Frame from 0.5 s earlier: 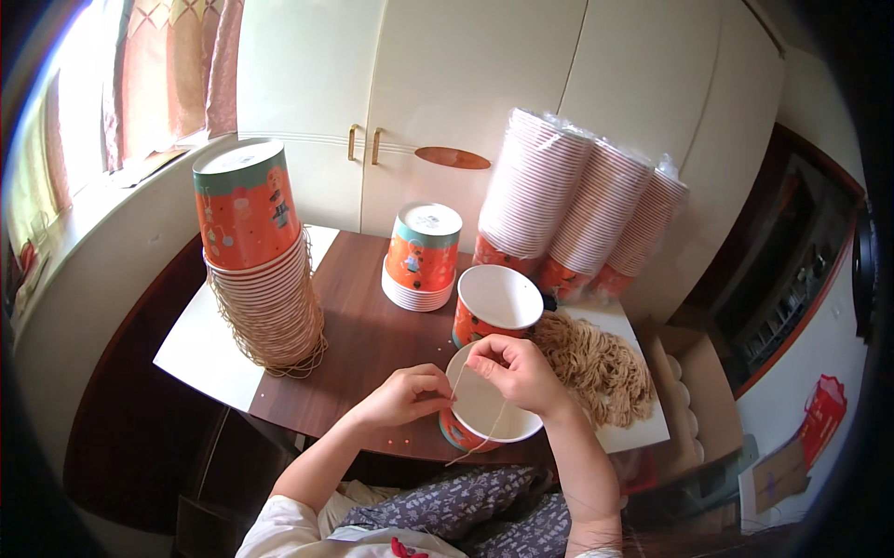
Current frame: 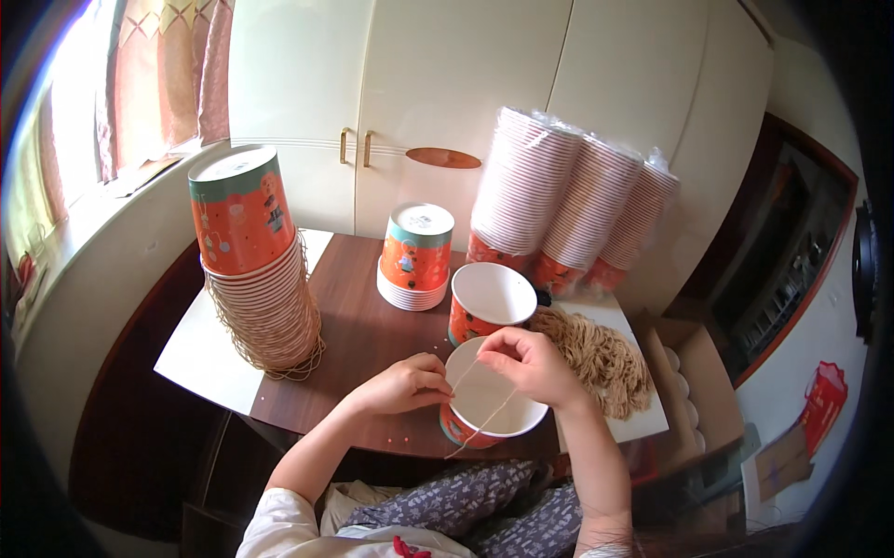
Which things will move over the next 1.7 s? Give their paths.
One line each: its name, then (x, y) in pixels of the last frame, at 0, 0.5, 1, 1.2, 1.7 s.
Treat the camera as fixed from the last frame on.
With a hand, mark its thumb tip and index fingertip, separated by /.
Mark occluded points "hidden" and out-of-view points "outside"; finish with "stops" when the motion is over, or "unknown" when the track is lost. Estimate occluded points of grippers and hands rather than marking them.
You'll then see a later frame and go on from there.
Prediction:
orange paper bucket: (489, 398) (498, 390) (494, 389) (507, 389) (513, 389)
piece of tan twine: (503, 399) (560, 378) (615, 379) (594, 386) (543, 383)
left hand: (445, 401)/(450, 393) (464, 394)/(454, 349) (497, 327)/(499, 303) (481, 344)/(465, 328) (468, 396)/(452, 407)
right hand: (482, 357)/(481, 350) (623, 369)/(615, 357) (658, 390)/(650, 346) (599, 384)/(604, 339) (513, 406)/(518, 380)

